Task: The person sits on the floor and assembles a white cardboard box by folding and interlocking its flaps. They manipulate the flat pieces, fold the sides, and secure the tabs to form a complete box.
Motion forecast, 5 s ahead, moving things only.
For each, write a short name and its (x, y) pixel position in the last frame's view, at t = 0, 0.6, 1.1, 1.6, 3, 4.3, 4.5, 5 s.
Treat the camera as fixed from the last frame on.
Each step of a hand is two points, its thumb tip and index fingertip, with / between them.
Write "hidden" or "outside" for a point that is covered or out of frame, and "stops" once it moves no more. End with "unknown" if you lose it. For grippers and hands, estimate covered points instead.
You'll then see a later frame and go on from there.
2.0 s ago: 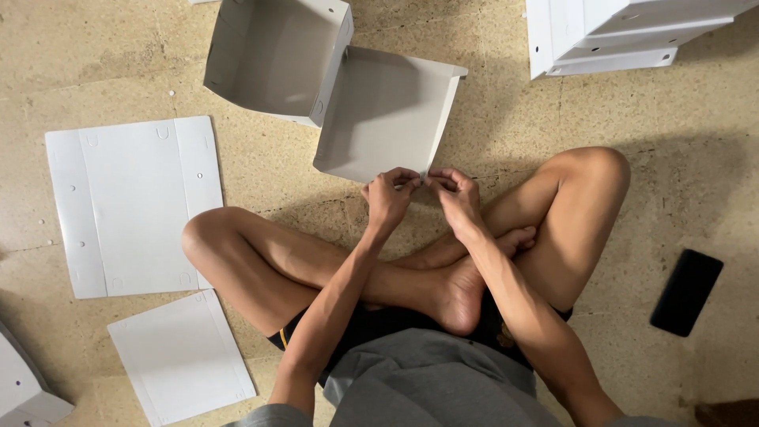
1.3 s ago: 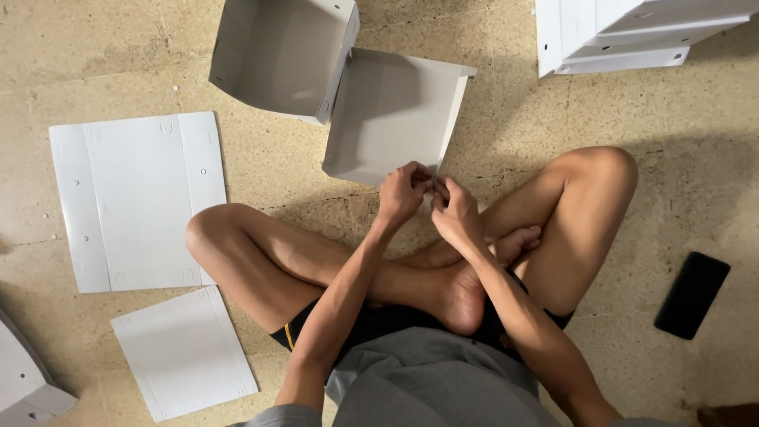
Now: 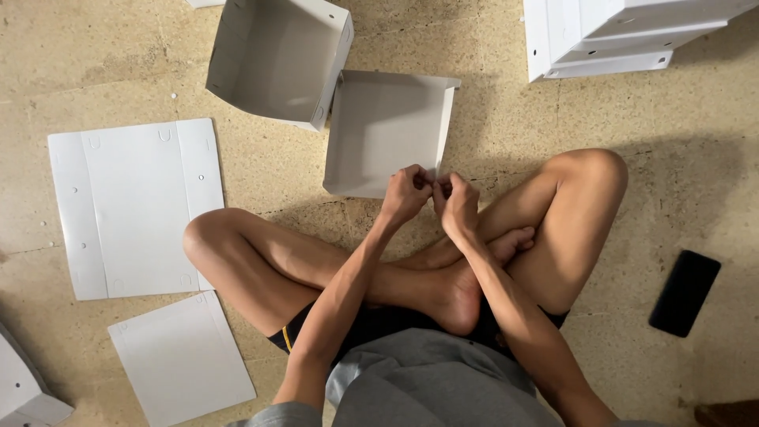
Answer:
shallow white cardboard lid: (389, 134) (390, 136) (390, 141) (390, 144) (393, 173) (396, 196) stops
left hand: (429, 189)/(431, 184) (423, 187)/(424, 182) (419, 181)/(418, 177) (416, 176)/(416, 177) (429, 98)/(437, 101) (418, 134)/(416, 130) stops
right hand: (435, 185)/(435, 186) (434, 186)/(436, 200) (437, 189)/(441, 203) (442, 187)/(445, 202) (441, 116)/(441, 116) (421, 129)/(421, 134) stops

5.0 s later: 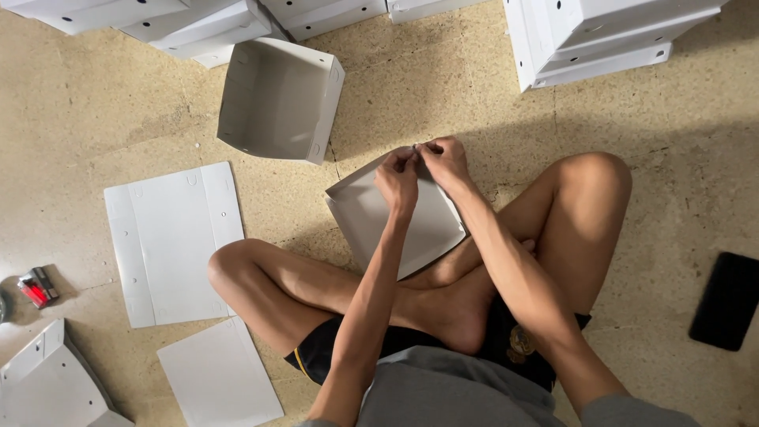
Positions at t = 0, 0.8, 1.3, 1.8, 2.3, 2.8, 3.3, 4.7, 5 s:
shallow white cardboard lid: (400, 213) (402, 214) (397, 211) (392, 202) (384, 160) (400, 148) (393, 152) (385, 148) (384, 147)
left hand: (413, 156)/(413, 150) (409, 153)/(413, 155) (383, 198)/(386, 197) (347, 167)/(353, 162) (447, 143)/(451, 142) (443, 207)/(443, 205) (448, 203)/(442, 201) (434, 194)/(431, 193) (433, 191)/(430, 190)
right hand: (416, 149)/(419, 151) (413, 150)/(415, 156) (419, 150)/(421, 155) (448, 171)/(462, 176) (451, 163)/(453, 152) (433, 199)/(448, 198) (446, 187)/(451, 194) (438, 190)/(439, 190) (439, 189)/(439, 188)

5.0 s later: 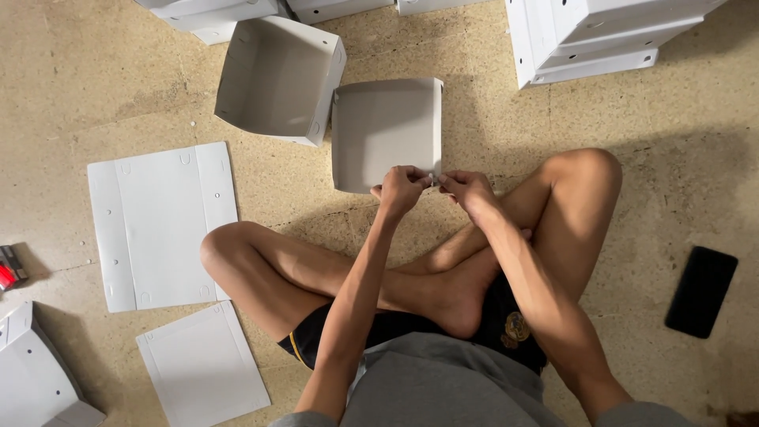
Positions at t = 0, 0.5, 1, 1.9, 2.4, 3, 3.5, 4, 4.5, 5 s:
shallow white cardboard lid: (387, 134) (386, 133) (386, 134) (384, 134) (383, 133) (382, 134) (381, 133) (377, 132) (380, 144) (378, 154)

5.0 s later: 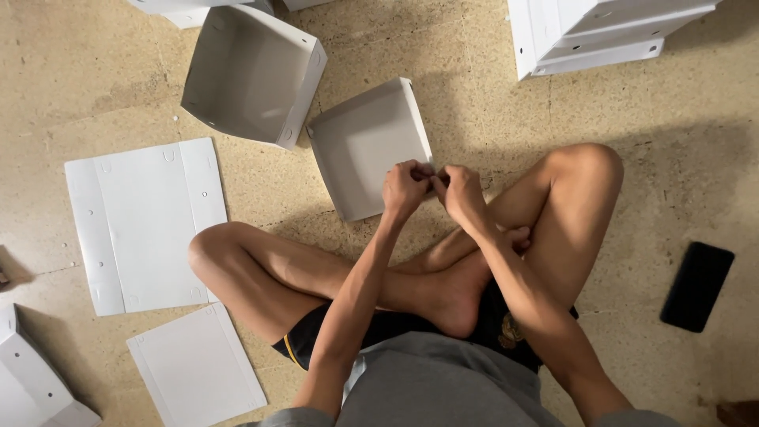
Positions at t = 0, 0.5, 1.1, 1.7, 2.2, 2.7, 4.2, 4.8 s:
shallow white cardboard lid: (372, 148) (368, 151) (385, 199) (384, 196) (383, 200) stops
left hand: (431, 180)/(430, 175) (422, 181)/(418, 177) (393, 132)/(394, 130) (401, 119)/(407, 118) (407, 137)/(393, 132) (401, 137)/(400, 135) (398, 140)/(398, 139) (400, 145)/(397, 141)
right hand: (434, 175)/(437, 185) (439, 174)/(439, 182) (441, 203)/(457, 204) (421, 134)/(421, 135) (407, 137)/(408, 137) (407, 135)/(408, 132) (400, 134)/(402, 137) (407, 142)/(406, 143)

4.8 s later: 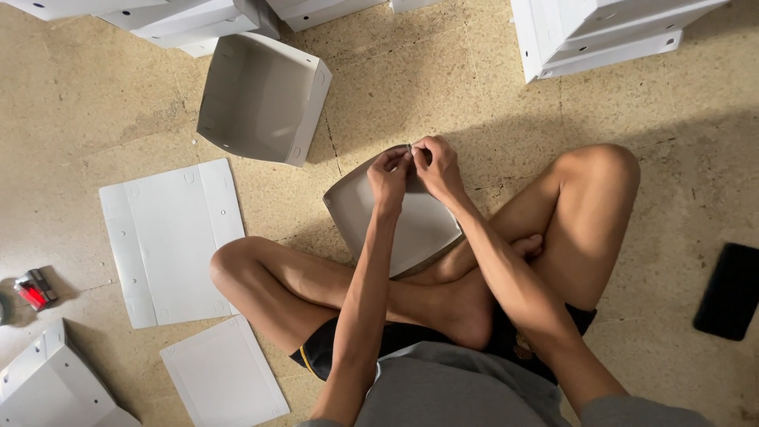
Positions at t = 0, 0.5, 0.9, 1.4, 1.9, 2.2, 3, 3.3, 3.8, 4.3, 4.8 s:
shallow white cardboard lid: (396, 211) (398, 212) (394, 212) (397, 201) (401, 199) (405, 198) (408, 169) (400, 162) (402, 163) (401, 157) (402, 154)
left hand: (409, 153)/(405, 149) (409, 151)/(408, 150) (409, 172)/(408, 176) (333, 176)/(334, 171) (337, 170)/(344, 156) (339, 168)/(344, 165) (354, 193)/(349, 166) (358, 193)/(340, 171) (387, 208)/(349, 171) (384, 203)/(352, 170) (365, 193)/(372, 185)
right hand: (415, 150)/(414, 151) (411, 151)/(412, 152) (414, 149)/(415, 153) (425, 141)/(430, 146) (432, 131)/(420, 136) (436, 134)/(426, 138) (445, 121)/(459, 101) (442, 157)/(468, 132) (428, 211)/(465, 153) (431, 196)/(462, 152) (457, 174)/(470, 146)

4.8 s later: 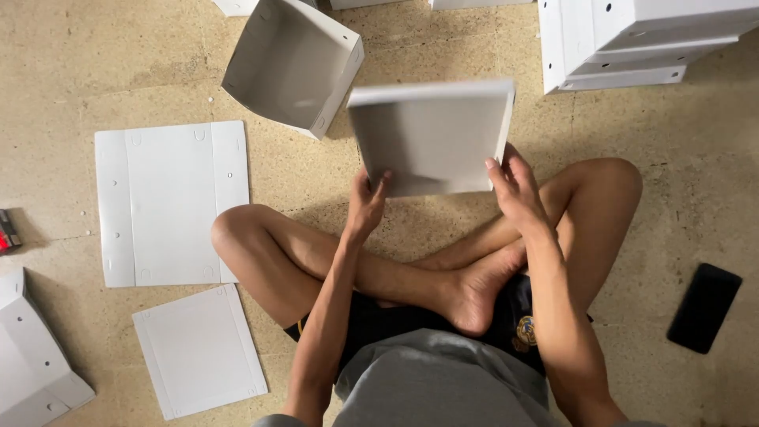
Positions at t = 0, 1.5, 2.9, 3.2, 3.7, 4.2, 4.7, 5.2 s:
shallow white cardboard lid: (432, 138) (453, 131) (442, 151) (441, 157) (447, 158) (443, 147) (461, 134) (485, 156)
deep white cardboard box base: (293, 65) (386, 134) hidden hidden (441, 152) (443, 143) (460, 131) hidden
left hand: (388, 171)/(394, 165) (370, 170)/(344, 132) (400, 174)/(388, 141) (408, 178)/(390, 148) (403, 171)/(384, 137) (407, 158)/(386, 133) (413, 105)/(404, 92) (425, 134)/(423, 137)
right hand: (485, 160)/(496, 138) (522, 152)/(509, 155) (489, 210)/(502, 161) (488, 211)/(509, 167) (491, 213)/(511, 171) (481, 172)/(503, 156) (493, 87)/(491, 74) (489, 89)/(491, 95)

